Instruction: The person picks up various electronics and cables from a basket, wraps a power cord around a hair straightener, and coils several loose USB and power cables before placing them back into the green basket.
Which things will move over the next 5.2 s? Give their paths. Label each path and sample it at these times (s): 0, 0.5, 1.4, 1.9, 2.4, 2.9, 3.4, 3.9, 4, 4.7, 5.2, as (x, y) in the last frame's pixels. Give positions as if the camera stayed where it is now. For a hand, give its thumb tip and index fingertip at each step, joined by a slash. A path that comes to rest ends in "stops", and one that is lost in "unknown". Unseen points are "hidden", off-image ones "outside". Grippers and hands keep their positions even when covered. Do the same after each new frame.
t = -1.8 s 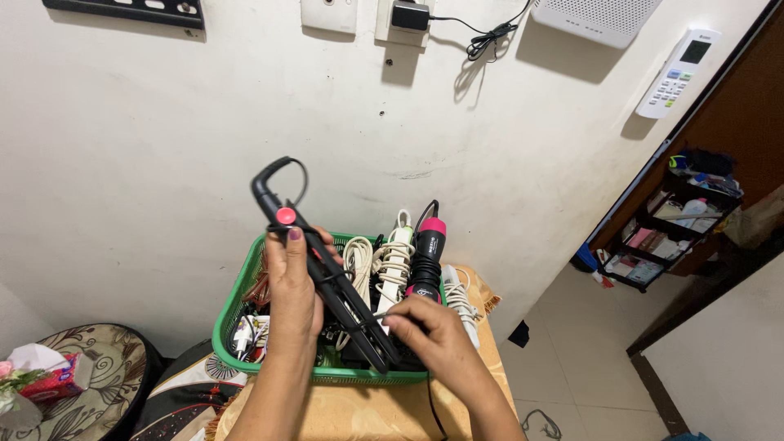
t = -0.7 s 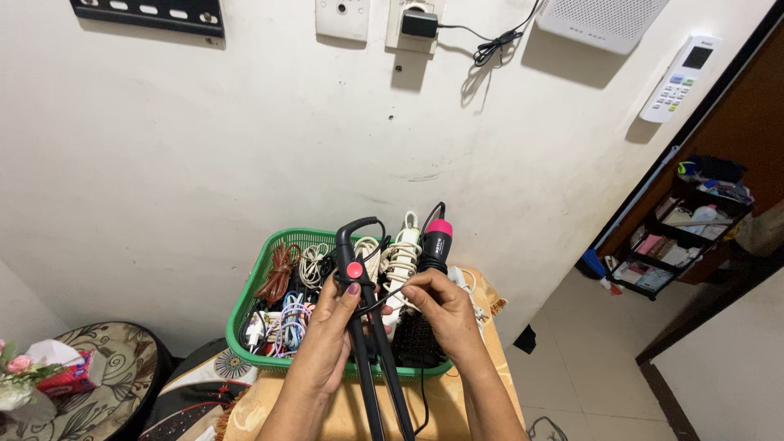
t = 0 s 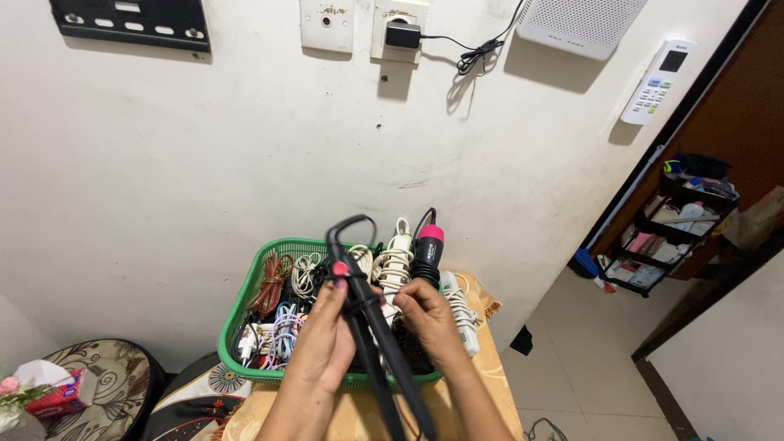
black hair straightener with power cord: (368, 325) (330, 264) (379, 251) (340, 177) (330, 168) (323, 182) (350, 204) (337, 226) (334, 226) (278, 217) (302, 185)
left hand: (338, 280)/(353, 278) (295, 242)/(296, 234) (331, 217)/(355, 216) (296, 157)/(291, 150) (304, 166)/(287, 156) (299, 171)/(280, 157) (304, 196)/(310, 191) (304, 225)/(296, 213) (302, 223)/(310, 215) (250, 221)/(255, 213) (275, 185)/(286, 177)
right hand: (399, 297)/(399, 303) (341, 356)/(339, 347) (396, 245)/(385, 257) (366, 180)/(352, 208) (364, 164)/(354, 197) (386, 208)/(384, 212) (397, 187)/(392, 206) (347, 245)/(351, 265) (349, 243)/(358, 269) (365, 269)/(369, 262) (383, 191)/(379, 193)

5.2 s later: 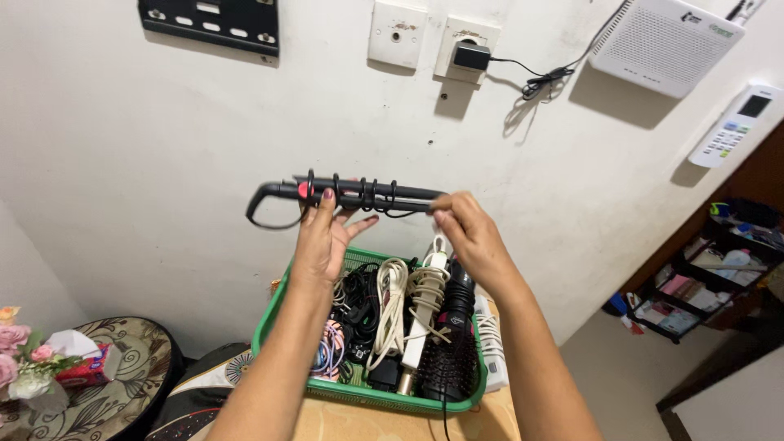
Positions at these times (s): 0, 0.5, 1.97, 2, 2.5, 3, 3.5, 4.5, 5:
black hair straightener with power cord: (355, 195) (390, 224) (377, 230) (377, 230) (387, 241) (354, 218) (394, 225) (374, 245) (398, 237)
left hand: (328, 192)/(338, 184) (364, 211)/(383, 208) (337, 217)/(353, 210) (338, 218)/(352, 210) (357, 234)/(368, 232) (335, 210)/(336, 205) (354, 216)/(369, 215) (347, 231)/(356, 230) (354, 221)/(374, 224)
right hand: (438, 211)/(432, 212) (434, 201)/(429, 209) (407, 257)/(402, 251) (409, 258)/(403, 253) (407, 246)/(407, 289) (461, 296)/(452, 302) (426, 258)/(414, 258) (453, 291)/(457, 291) (429, 259)/(419, 256)

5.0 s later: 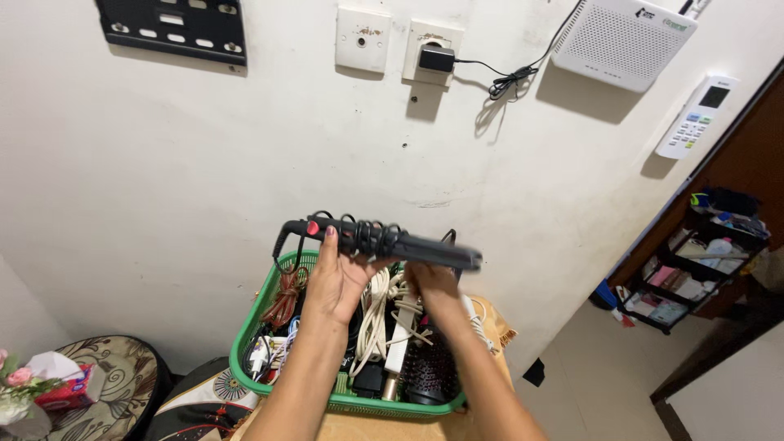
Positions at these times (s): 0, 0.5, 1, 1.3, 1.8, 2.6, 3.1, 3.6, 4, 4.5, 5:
black hair straightener with power cord: (377, 240) (356, 246) (359, 261) (367, 267) (371, 260) (355, 281) (347, 271) (349, 273) (347, 269) (337, 254) (361, 266)
left hand: (332, 226)/(352, 228) (326, 236)/(335, 235) (323, 238)/(337, 237) (333, 248)/(348, 245) (330, 249)/(357, 248) (324, 255)/(357, 260) (313, 246)/(345, 253) (319, 243)/(351, 248) (318, 243)/(351, 247) (306, 239)/(321, 240) (341, 254)/(346, 251)
right hand: (409, 261)/(400, 258) (401, 294)/(404, 294) (418, 280)/(419, 281) (409, 279)/(410, 279) (406, 272)/(405, 273) (373, 295)/(381, 297) (367, 294)/(368, 299) (378, 285)/(381, 291) (384, 295)/(379, 306) (372, 330)/(379, 321) (380, 323)/(377, 309)

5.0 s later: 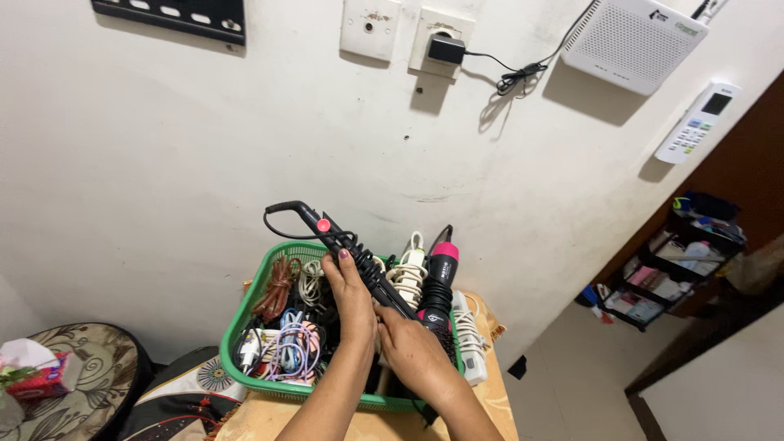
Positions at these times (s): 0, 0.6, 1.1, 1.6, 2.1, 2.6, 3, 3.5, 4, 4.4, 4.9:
black hair straightener with power cord: (361, 263) (374, 283) (346, 283) (309, 280) (307, 274) (350, 286) (372, 284) (371, 279) (366, 284) (357, 285) (364, 292)
left hand: (341, 251)/(345, 248) (346, 253)/(379, 264) (315, 251)/(354, 260) (274, 252)/(308, 253) (275, 246)/(300, 252) (329, 249)/(346, 255) (374, 252)/(374, 256) (373, 249)/(374, 251) (368, 257)/(367, 260) (350, 252)/(356, 264) (368, 265)/(367, 271)
right hand: (380, 323)/(377, 308) (396, 305)/(399, 306) (383, 313)/(375, 316) (386, 316)/(382, 326) (396, 294)/(387, 283) (411, 259)/(403, 262) (395, 258)/(393, 254) (404, 263)/(405, 245) (388, 261)/(392, 255) (411, 244)/(413, 243) (402, 252)/(408, 251)

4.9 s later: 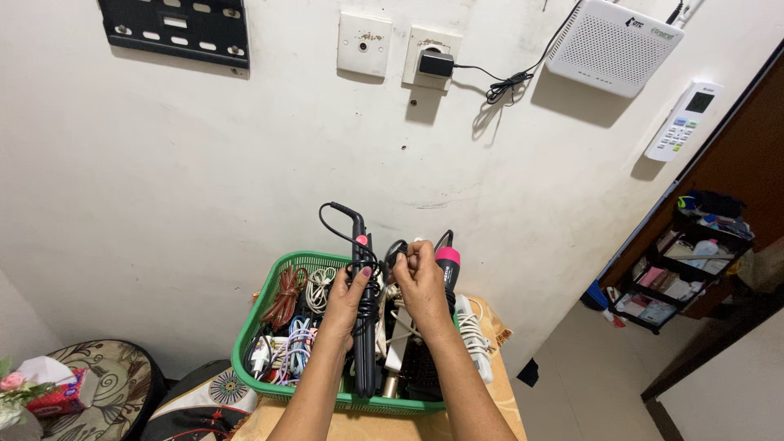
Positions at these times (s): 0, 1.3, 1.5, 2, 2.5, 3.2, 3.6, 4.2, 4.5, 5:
black hair straightener with power cord: (364, 295) (341, 262) (346, 263) (350, 262) (358, 266) (338, 245) (344, 257) (361, 271) (351, 267) (328, 257)
left hand: (367, 269)/(367, 275) (318, 229)/(334, 242) (323, 232)/(338, 246) (323, 233)/(340, 244) (328, 244)/(345, 246) (319, 236)/(315, 233) (331, 240)/(328, 235) (335, 251)/(346, 255) (315, 249)/(338, 248) (299, 248)/(313, 248)
right hand: (398, 255)/(404, 254) (446, 247)/(434, 238) (413, 261)/(410, 252) (379, 268)/(383, 274) (385, 262)/(381, 266) (367, 315)/(366, 298) (382, 278)/(374, 273) (392, 271)/(383, 269) (393, 281)/(387, 286) (352, 313)/(351, 327)

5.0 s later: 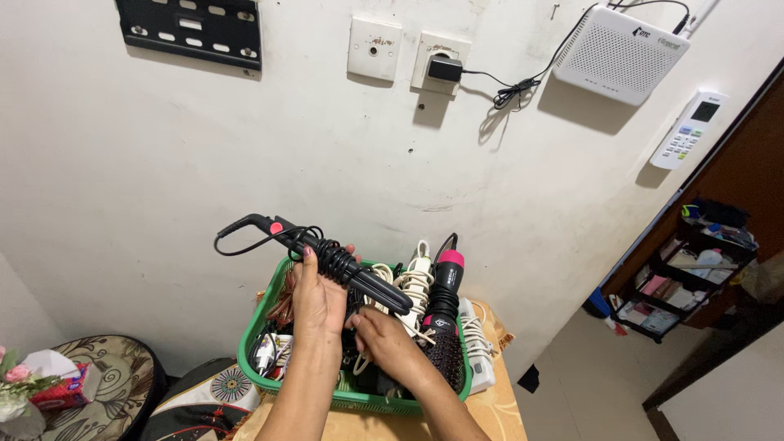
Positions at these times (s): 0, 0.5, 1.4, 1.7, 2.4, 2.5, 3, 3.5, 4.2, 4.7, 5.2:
black hair straightener with power cord: (333, 260) (352, 285) (339, 283) (334, 290) (327, 277) (330, 275) (345, 262) (337, 278) (350, 298) (350, 305) (351, 308)
left hand: (305, 250)/(319, 250) (323, 267)/(349, 265) (323, 268)/(328, 274) (315, 269)/(324, 275) (296, 257)/(318, 260) (299, 258)/(321, 260) (320, 251)/(323, 255) (318, 260)/(326, 265) (329, 265)/(353, 277) (333, 271)/(356, 286) (336, 275)/(355, 289)
right hand: (355, 317)/(354, 331) (385, 290)/(382, 289) (378, 296)/(365, 293) (368, 310)/(359, 296) (389, 310)/(376, 310) (374, 329)/(358, 338) (355, 315)/(361, 321) (391, 278)/(371, 274) (385, 288)/(381, 275) (386, 286)/(375, 268) (372, 307)/(373, 282)

